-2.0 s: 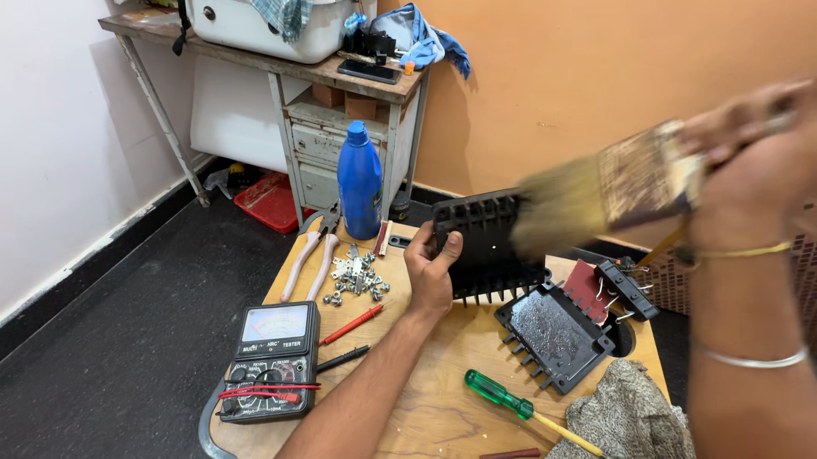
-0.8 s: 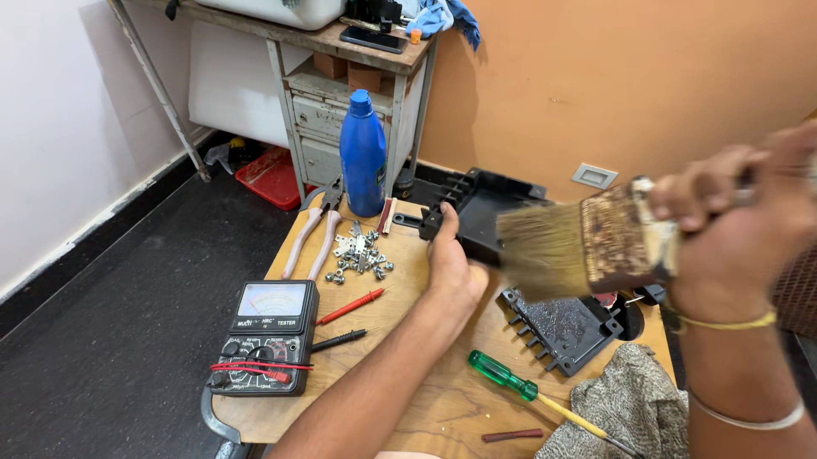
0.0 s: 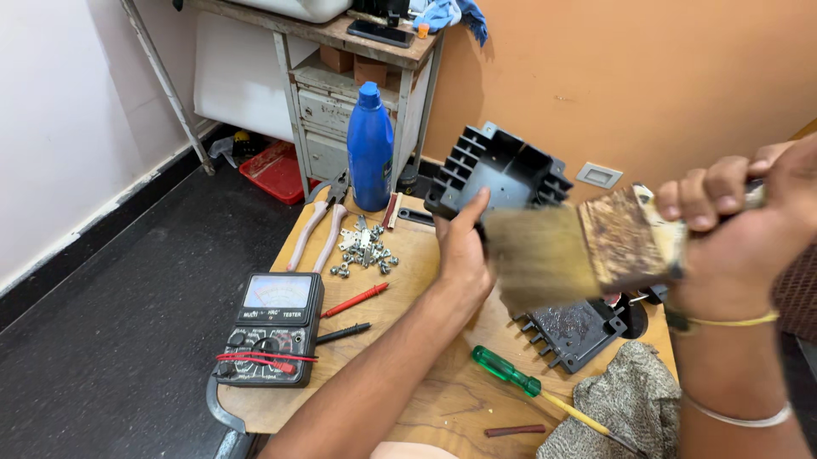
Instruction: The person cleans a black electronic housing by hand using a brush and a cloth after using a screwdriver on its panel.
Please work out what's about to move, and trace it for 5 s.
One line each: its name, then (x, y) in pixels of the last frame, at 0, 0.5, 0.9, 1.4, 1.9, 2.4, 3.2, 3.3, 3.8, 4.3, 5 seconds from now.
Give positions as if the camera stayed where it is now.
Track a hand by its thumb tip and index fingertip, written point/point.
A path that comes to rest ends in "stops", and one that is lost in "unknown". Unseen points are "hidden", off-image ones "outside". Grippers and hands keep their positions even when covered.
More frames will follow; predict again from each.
black plastic housing box: (500, 181) (519, 197) (486, 169) (494, 179) (486, 200) (491, 212) (483, 216) (488, 221) (474, 275) (469, 266) (469, 263)
wide worn paintbrush: (625, 237) (713, 223) (600, 243) (630, 247) (665, 199) (737, 166) (699, 171) (684, 179) (648, 195) (633, 200) (610, 206)
black ribbed cover panel: (571, 329) (571, 329) (571, 329) (571, 329) (571, 329) (571, 329) (571, 329) (571, 329) (571, 329) (571, 299) (565, 307)
left hand: (482, 193)/(466, 176) (461, 190)/(499, 183) (510, 188)/(531, 191) (426, 178)/(492, 159) (416, 190)/(494, 168) (421, 200)/(501, 187) (440, 207)/(498, 198) (487, 241)/(500, 192) (487, 350)/(479, 243) (507, 309)/(449, 242) (513, 305)/(448, 250)
right hand: (706, 217)/(708, 189) (651, 220)/(693, 167) (481, 266)/(528, 171) (512, 239)/(524, 211) (706, 180)/(651, 168) outside/(759, 132) outside/(763, 172) (807, 139)/(753, 180) (725, 149)/(716, 156) (677, 170)/(688, 164) (643, 179)/(661, 175)

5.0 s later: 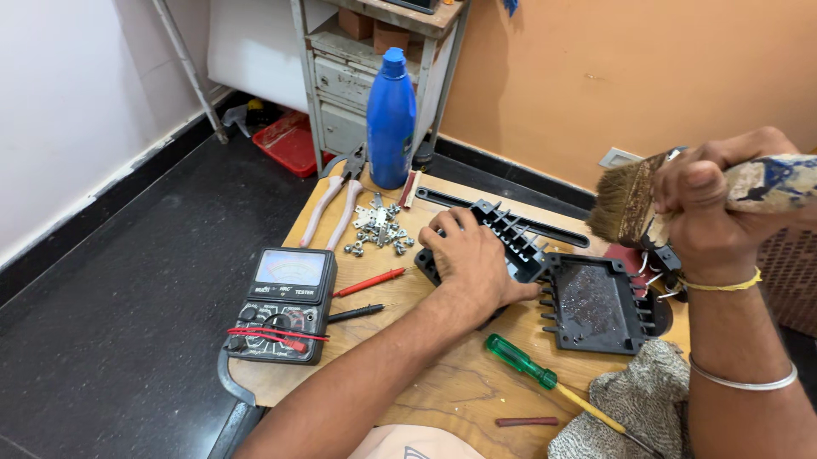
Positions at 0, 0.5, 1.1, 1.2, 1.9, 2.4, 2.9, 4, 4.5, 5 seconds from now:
black plastic housing box: (492, 252) (493, 262) (500, 284) (499, 284) (487, 269) stops
wide worn paintbrush: (651, 200) (640, 188) (548, 211) (549, 214) (513, 202) (527, 203) stops
green-handled yellow screwdriver: (555, 384) (555, 384) (555, 384) (555, 384) (555, 384) (555, 384) (541, 374) (465, 308) (456, 295) (427, 257)
small reddish-brown strip: (527, 421) (527, 421) (527, 421) (527, 421) (527, 421) (527, 421) (527, 421) (527, 421) (533, 377) (492, 310)
left hand: (534, 298)/(468, 238) (542, 293)/(469, 256) (452, 270)/(454, 266) (450, 275)/(449, 270) (467, 294)/(456, 292) (337, 273)/(285, 200) (338, 289)/(305, 217) (453, 336)/(457, 310) (466, 316)/(446, 306) (467, 271)/(461, 286)
right hand: (695, 171)/(712, 169) (693, 142)/(682, 159) (466, 201)/(469, 185) (462, 212)/(466, 195) (498, 202)/(495, 193) (554, 395)/(571, 380) (555, 403)/(555, 367) outside/(599, 404) (549, 396)/(548, 381) (494, 336)/(515, 314)

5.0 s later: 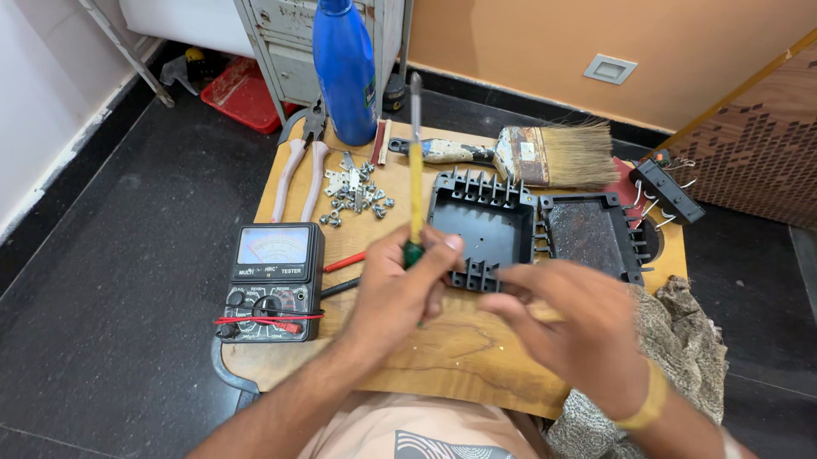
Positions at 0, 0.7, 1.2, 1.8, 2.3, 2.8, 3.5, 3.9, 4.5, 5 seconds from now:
green-handled yellow screwdriver: (415, 236) (444, 246) (446, 247) (437, 252) (467, 262) (475, 293) (393, 275) (370, 304) stops
grey woven cloth rag: (664, 357) (427, 364) (639, 375) (734, 386) (658, 366) stops
small reddish-brown strip: (492, 278) hidden hidden hidden hidden hidden hidden (548, 314) (538, 314) (484, 341)
left hand: (460, 245)/(456, 260) (448, 270)/(432, 259) (445, 268)/(427, 259) (444, 277)/(425, 252) (444, 294)/(478, 276) (493, 313)/(495, 310) (392, 345)/(402, 275) (377, 248)/(373, 225) (357, 221)/(367, 203) (441, 276)/(437, 254)
right hand: (497, 307)/(516, 281) (427, 432)/(372, 395) (620, 385)/(603, 327) (740, 407)/(708, 339) (600, 397)/(620, 330) (522, 328)/(519, 314) (541, 328)/(543, 308) (541, 329)/(553, 320) (534, 327)/(540, 311) (497, 351)/(503, 330)

